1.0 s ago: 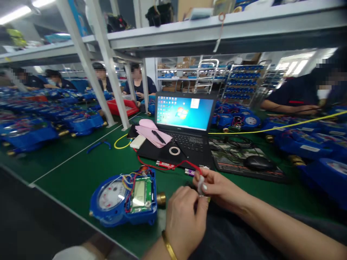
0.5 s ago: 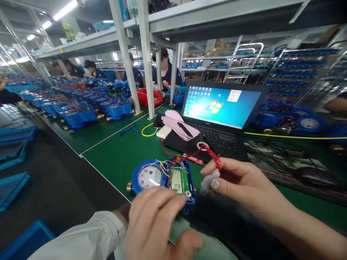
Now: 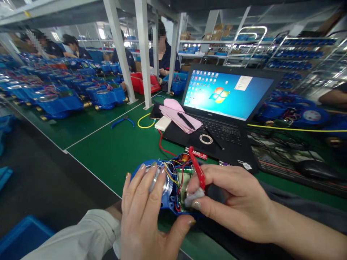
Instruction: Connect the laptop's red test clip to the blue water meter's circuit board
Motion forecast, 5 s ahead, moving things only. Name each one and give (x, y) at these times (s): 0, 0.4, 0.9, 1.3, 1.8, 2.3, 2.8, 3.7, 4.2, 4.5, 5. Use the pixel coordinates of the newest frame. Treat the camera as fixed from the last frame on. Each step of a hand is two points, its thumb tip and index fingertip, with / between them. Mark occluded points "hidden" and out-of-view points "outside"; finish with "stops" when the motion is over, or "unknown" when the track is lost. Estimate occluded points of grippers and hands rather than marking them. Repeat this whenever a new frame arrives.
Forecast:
red test clip with grey tip: (199, 188) (197, 192) (198, 196) (195, 196) (193, 191) (203, 193) (203, 195) (198, 194) (200, 187) (199, 190) (198, 192)
left hand: (185, 212)/(164, 176) (187, 213)/(165, 174) (184, 211)/(166, 175) (178, 208)/(165, 175) (177, 208)/(163, 175) (182, 212)/(163, 178) (183, 211)/(164, 178) stops
right hand: (192, 200)/(192, 199) (190, 202)/(190, 204) (191, 204)/(186, 206) (190, 203)/(188, 211) (192, 196)/(193, 207) (195, 204)/(197, 204) (195, 205)/(197, 207) (191, 203)/(190, 204) (193, 197)/(194, 200) (194, 200)/(196, 203) (194, 201)/(196, 205)

